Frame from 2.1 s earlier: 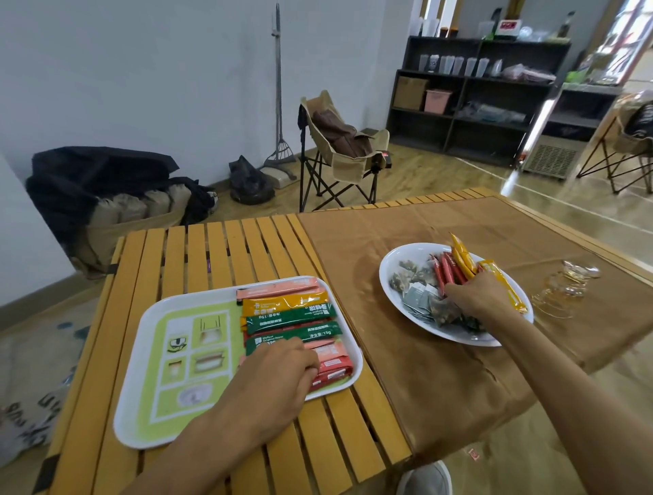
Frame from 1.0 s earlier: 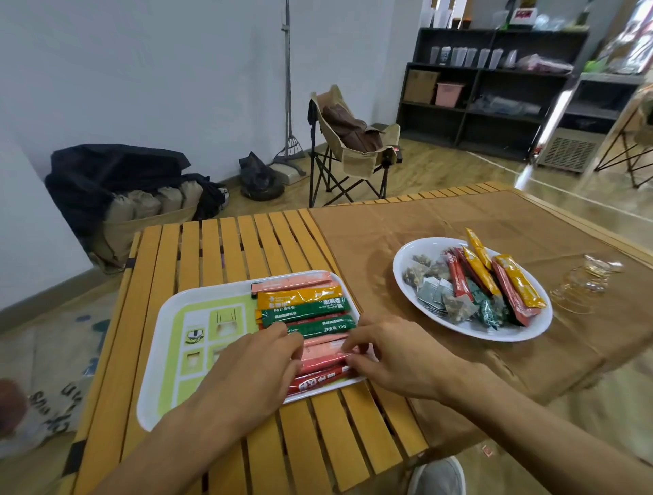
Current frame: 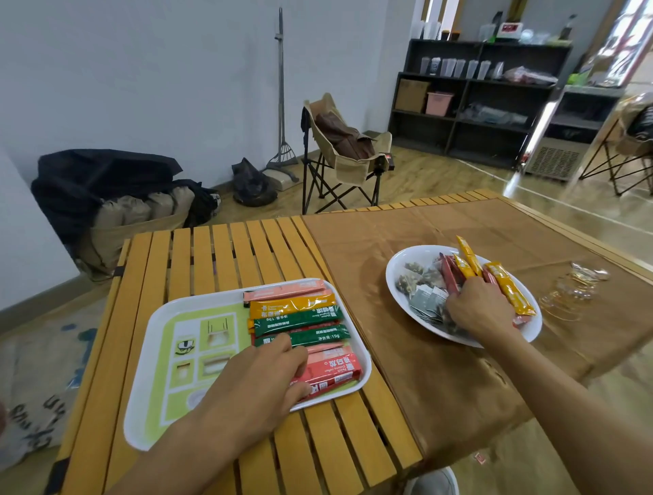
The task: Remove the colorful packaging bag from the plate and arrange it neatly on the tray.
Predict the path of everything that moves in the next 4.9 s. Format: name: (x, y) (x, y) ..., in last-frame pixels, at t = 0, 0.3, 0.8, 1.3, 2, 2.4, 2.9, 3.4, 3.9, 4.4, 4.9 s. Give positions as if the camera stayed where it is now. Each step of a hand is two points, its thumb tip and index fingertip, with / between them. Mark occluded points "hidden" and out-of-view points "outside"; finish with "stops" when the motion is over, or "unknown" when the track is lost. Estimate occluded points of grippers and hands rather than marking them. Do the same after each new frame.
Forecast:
red stick packet: (449, 276) (441, 256) (316, 343) (318, 354) (324, 351) stops
yellow stick packet: (463, 267) (463, 267) (463, 267) (463, 267) (463, 267) (398, 261) (298, 329) (308, 328) (311, 322) stops
red stick packet: (499, 298) (499, 298) (499, 298) (499, 298) (499, 298) (499, 298) (499, 298) (499, 298) (491, 281) (483, 256) (284, 292)
left hand: (324, 380)/(313, 360) (325, 379)/(317, 355) (323, 377)/(318, 352) (322, 367)/(321, 339) (326, 370)/(326, 342) (325, 370)/(323, 342) (315, 351)/(314, 327) (309, 353)/(301, 325) (329, 371)/(306, 326) (331, 379)/(303, 328) (329, 371)/(305, 327)
right hand: (459, 293)/(463, 307) (453, 269)/(452, 282) (341, 336)/(334, 332) (334, 352)/(332, 345) (492, 294)/(491, 293) (428, 275)/(427, 283) (330, 326)/(329, 314) (336, 326)/(336, 324) (496, 298)/(501, 297) (492, 269)/(491, 280) (315, 286)/(308, 280)

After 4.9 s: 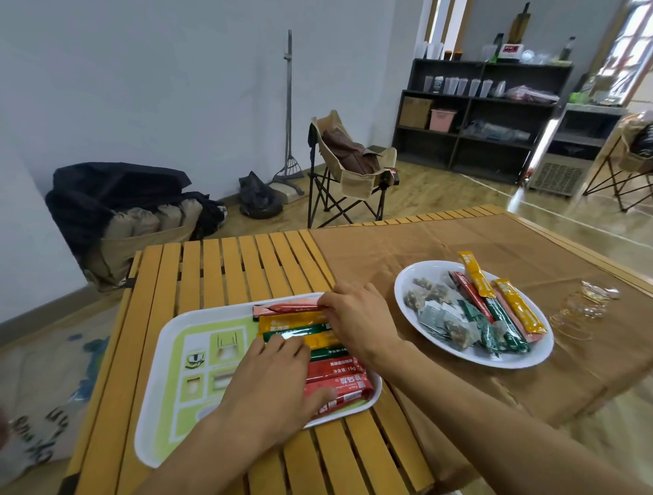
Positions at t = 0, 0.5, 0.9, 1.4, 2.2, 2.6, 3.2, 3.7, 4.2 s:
red stick packet: (296, 307) (310, 318) (318, 321) stops
red stick packet: (470, 294) (470, 294) (470, 294) (464, 286) (316, 294) (294, 309) (311, 311) stops
green stick packet: (480, 326) (480, 326) (480, 326) (480, 326) (480, 326) (480, 326) (480, 326) (473, 308) (419, 286)
left hand: (339, 388)/(315, 343) (321, 352)/(297, 309) (326, 357)/(301, 314) (334, 368)/(308, 318) (333, 367)/(308, 318) (327, 350)/(303, 307) (320, 348)/(293, 303) (342, 375)/(326, 324) (348, 360)/(338, 309)
right hand: (324, 301)/(317, 295) (329, 325)/(321, 312) (369, 305)/(366, 308) (483, 306)/(482, 305) (340, 289)/(342, 294) (321, 301)/(319, 299) (360, 295)/(356, 301) (481, 325)/(481, 312) (424, 293)/(418, 292)

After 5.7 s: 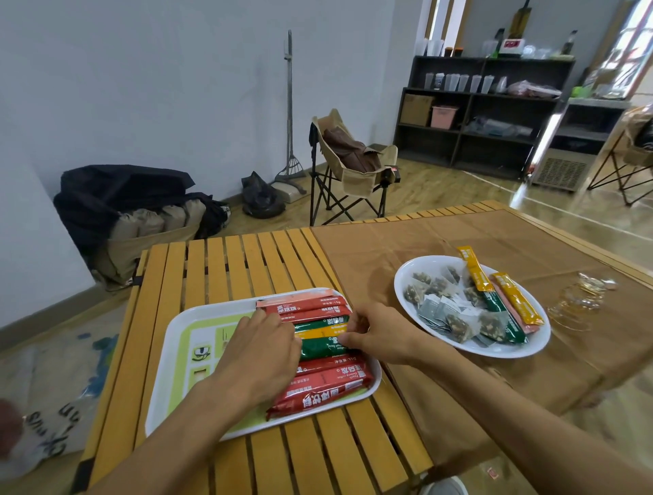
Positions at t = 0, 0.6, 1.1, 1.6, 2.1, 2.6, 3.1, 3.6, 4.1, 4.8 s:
yellow stick packet: (474, 268) (474, 268) (474, 265) (477, 263) (336, 313) (326, 342) (338, 339) stops
green stick packet: (504, 316) (504, 316) (504, 316) (504, 316) (504, 316) (504, 316) (494, 303) (488, 294) (463, 271) (329, 361)
left hand: (301, 330)/(292, 341) (311, 329)/(315, 311) (320, 344)/(323, 315) (322, 344)/(325, 313) (281, 326)/(283, 305) (315, 345)/(315, 336) (335, 366)/(333, 327) (338, 389)/(338, 342) (340, 387)/(339, 342) (324, 358)/(321, 341)
right hand: (337, 334)/(350, 332) (354, 305)/(353, 309) (484, 293)/(483, 304) (490, 291)/(492, 295) (376, 318)/(371, 322) (348, 343)/(339, 324) (486, 289)/(484, 300) (500, 313)/(502, 307) (489, 281)/(484, 292) (332, 356)/(331, 346)

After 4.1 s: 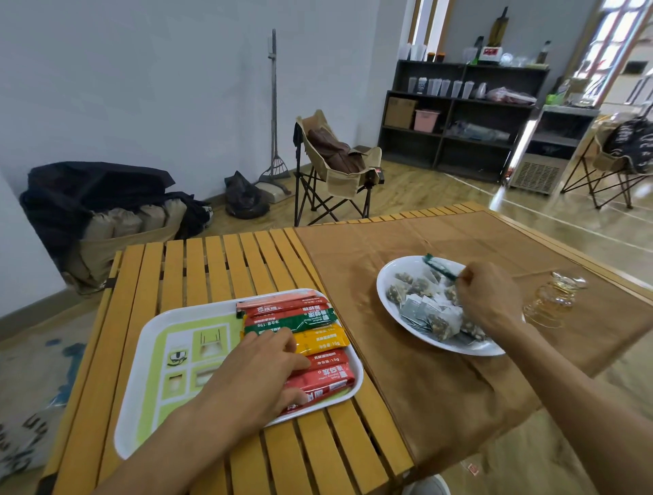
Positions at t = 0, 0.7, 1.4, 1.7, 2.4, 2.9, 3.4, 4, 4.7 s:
green stick packet: (443, 270) (304, 363) (326, 361) stops
yellow stick packet: (495, 293) (495, 293) (495, 293) (488, 287) (323, 333) (309, 376) (325, 374) stops
pink stick packet: (488, 305) (488, 305) (488, 305) (488, 305) (488, 305) (488, 305) (488, 305) (476, 289) (324, 332)
left hand: (321, 389)/(321, 343) (305, 360)/(301, 342) (299, 358)/(292, 328) (297, 358)/(291, 334) (270, 353)/(264, 334) (299, 373)/(297, 353) (318, 376)/(316, 355) (321, 372)/(329, 347) (306, 330)/(303, 293)
right hand: (468, 281)/(464, 291) (314, 357)/(312, 348) (452, 270)/(448, 274) (499, 311)/(505, 306) (361, 333)/(356, 331) (331, 369)/(332, 358) (395, 294)/(391, 302) (490, 312)/(490, 308) (350, 331)/(334, 327)

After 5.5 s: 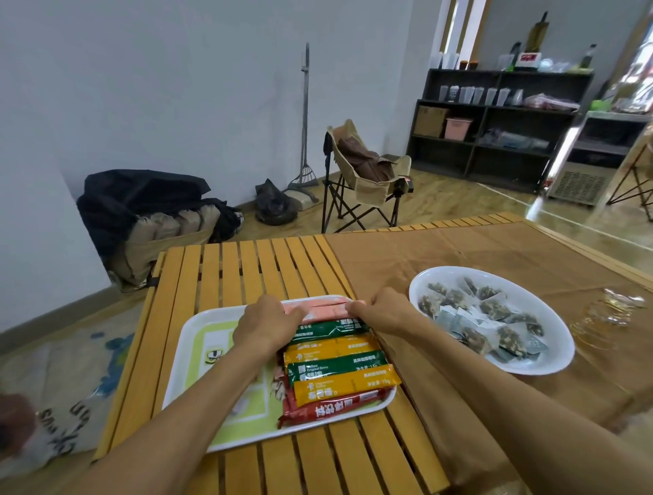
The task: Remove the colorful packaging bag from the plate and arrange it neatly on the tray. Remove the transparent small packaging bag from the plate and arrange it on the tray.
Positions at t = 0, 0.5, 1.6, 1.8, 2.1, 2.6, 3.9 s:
pink stick packet: (321, 310) (279, 307) stops
white and green tray: (279, 368) (279, 369) (308, 355) (315, 358) (317, 360) stops
transparent tea bag: (430, 304) (430, 304) (430, 304) (430, 304) (430, 304) (429, 303) (359, 357)
left hand: (306, 303)/(282, 322) (260, 299)/(255, 300) (231, 342)/(238, 350) (226, 365)/(241, 382) (244, 367)/(251, 378) (327, 386)/(314, 361) (368, 368)/(350, 352)
right hand: (346, 301)/(364, 319) (326, 322)/(340, 331) (391, 373)/(380, 370) (393, 353)/(382, 350) (386, 350)/(378, 355) (444, 308)/(443, 313) (390, 329)/(391, 333)

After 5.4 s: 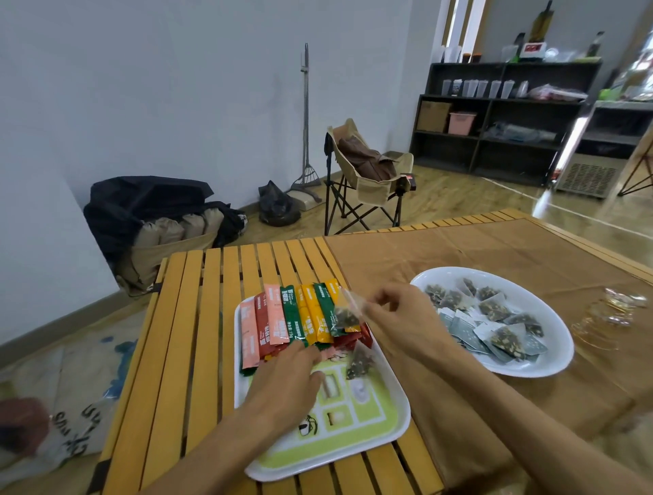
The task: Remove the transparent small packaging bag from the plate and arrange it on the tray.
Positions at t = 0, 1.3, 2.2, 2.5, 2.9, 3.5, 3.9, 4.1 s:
transparent tea bag: (347, 315) (347, 361) (349, 358) (350, 356) (351, 354) (351, 354) hidden hidden
transparent tea bag: (506, 340) (506, 340) (506, 340) (506, 340) (495, 331) (482, 321) (328, 351) (297, 386)
left hand: (326, 365)/(326, 351) (335, 362)/(348, 347) (324, 367)/(338, 346) (327, 361)/(338, 341) (361, 376)/(348, 370) (350, 375)/(341, 358) (321, 375)/(308, 345) (307, 393)/(295, 361)
right hand: (370, 307)/(370, 316) (366, 366)/(370, 363) (368, 360)/(372, 351) (374, 364)/(376, 351) (490, 318)/(483, 316) (492, 320)/(496, 332) (351, 331)/(358, 346) (328, 349)/(338, 361)

